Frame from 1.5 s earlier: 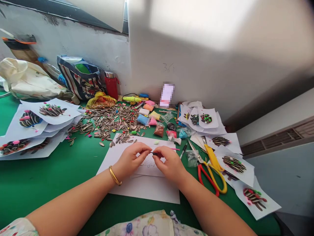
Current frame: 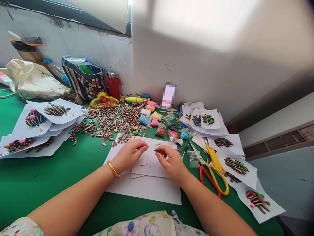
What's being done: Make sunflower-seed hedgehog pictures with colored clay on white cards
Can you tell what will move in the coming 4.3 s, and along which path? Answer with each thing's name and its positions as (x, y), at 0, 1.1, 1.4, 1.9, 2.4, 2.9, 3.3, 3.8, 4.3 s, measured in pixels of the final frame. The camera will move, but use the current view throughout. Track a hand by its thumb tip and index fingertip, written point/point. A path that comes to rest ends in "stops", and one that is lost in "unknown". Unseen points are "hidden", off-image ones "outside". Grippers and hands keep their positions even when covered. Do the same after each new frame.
left hand: (147, 148)/(147, 149) (144, 160)/(144, 161) (143, 161)/(144, 161) (145, 159)/(146, 161) (145, 157)/(147, 159) (144, 161)/(147, 162) stops

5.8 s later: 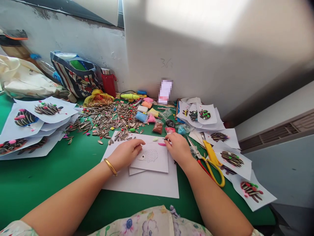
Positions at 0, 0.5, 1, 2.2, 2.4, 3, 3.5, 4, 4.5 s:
small bag of red clay: (170, 130) (170, 130) (170, 130) (173, 130) (172, 128) (166, 135) (156, 145) stops
left hand: (141, 146)/(144, 145) (146, 151)/(150, 150) (146, 148)/(149, 147) (169, 127)/(167, 127) (169, 124)/(168, 125) (162, 131)/(159, 132) (149, 141)/(149, 142) stops
right hand: (166, 141)/(165, 141) (164, 141)/(163, 140) (166, 138)/(164, 139) (178, 136)/(174, 129) (177, 135)/(175, 127) (165, 139)/(164, 128) (155, 149)/(153, 138) stops

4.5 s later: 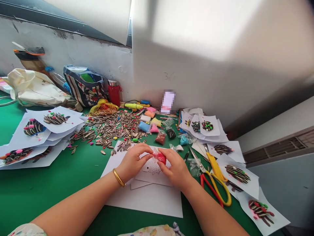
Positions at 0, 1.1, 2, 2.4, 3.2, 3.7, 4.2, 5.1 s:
small bag of red clay: (160, 157) (161, 158) (163, 154) (173, 142) (175, 144) stops
tiny red clay dot: hidden hidden (150, 149) (151, 148) (147, 145) (146, 153) (143, 169) (144, 170)
left hand: (152, 154)/(153, 154) (153, 154)/(152, 155) (151, 150)/(149, 150) (151, 147)/(151, 150) (146, 144)/(145, 148) (146, 154)/(143, 159) (142, 168)/(144, 168) (137, 170)/(146, 169)
right hand: (159, 162)/(157, 150) (159, 163)/(157, 150) (163, 157)/(162, 148) (178, 143)/(178, 139) (161, 170)/(158, 160) stops

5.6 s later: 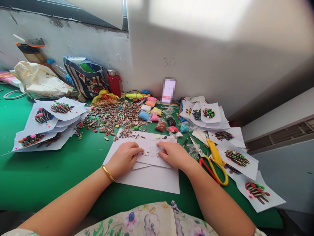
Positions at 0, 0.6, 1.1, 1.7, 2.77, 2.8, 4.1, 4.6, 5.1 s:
small bag of brown clay: (161, 126) (161, 126) (161, 126) (161, 126) (165, 127) (165, 131) (158, 143) stops
left hand: (137, 152)/(145, 152) (144, 161)/(150, 144) (146, 165)/(149, 143) (146, 163)/(149, 142) (161, 132)/(158, 129) (161, 135)/(158, 132) (151, 140)/(150, 140) (151, 143)/(150, 143) (151, 145)/(151, 147)
right hand: (160, 153)/(157, 145) (161, 152)/(156, 145) (181, 136)/(177, 133) (169, 141)/(165, 138) (163, 138)/(163, 129) (164, 140)/(162, 128) (157, 146)/(155, 140) (157, 146)/(155, 138) (163, 141)/(159, 136)

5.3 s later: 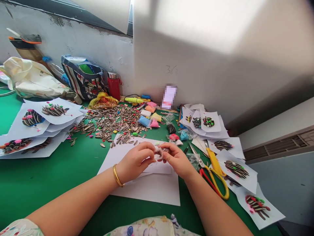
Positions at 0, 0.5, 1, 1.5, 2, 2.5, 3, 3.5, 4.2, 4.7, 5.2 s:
left hand: (153, 158)/(154, 162) (152, 152)/(154, 153) (154, 155)/(160, 153) (151, 151)/(159, 148) (154, 157)/(158, 150) (156, 157)/(159, 153) (154, 156)/(157, 155) (156, 156)/(158, 157) (155, 154)/(158, 153) (154, 152)/(156, 152) (152, 149)/(153, 150)
right hand: (162, 153)/(159, 148) (163, 153)/(160, 147) (159, 155)/(157, 152) (161, 153)/(157, 148) (158, 156)/(158, 152) (159, 153)/(158, 152) (160, 152)/(159, 153) (159, 153)/(159, 155) (162, 149)/(161, 152) (161, 150)/(159, 152) (160, 151)/(159, 151)

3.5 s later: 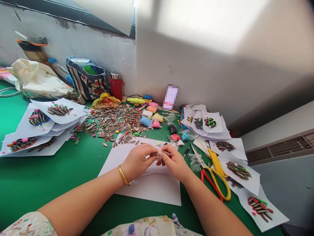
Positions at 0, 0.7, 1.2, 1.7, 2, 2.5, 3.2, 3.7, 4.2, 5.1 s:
small bag of brown clay: (160, 156) (162, 156) (160, 156) (159, 155) (164, 146) (163, 132) stops
small lump of brown clay: hidden hidden hidden (153, 150) (147, 136) (148, 141) (153, 149) (152, 147) (154, 153) hidden
left hand: (157, 156)/(159, 157) (157, 154)/(159, 153) (155, 151)/(158, 152) (154, 149)/(154, 150) (147, 139)/(149, 134) (150, 141)/(151, 143) (153, 145)/(154, 148) (155, 147)/(155, 146) (157, 148)/(158, 152) (141, 137)/(156, 140)
right hand: (160, 153)/(161, 154) (164, 149)/(163, 152) (163, 150)/(161, 152) (162, 151)/(160, 151) (169, 145)/(164, 141) (164, 142)/(163, 135) (156, 151)/(155, 148) (154, 150)/(154, 143) (155, 156)/(154, 148) (142, 167)/(138, 149)

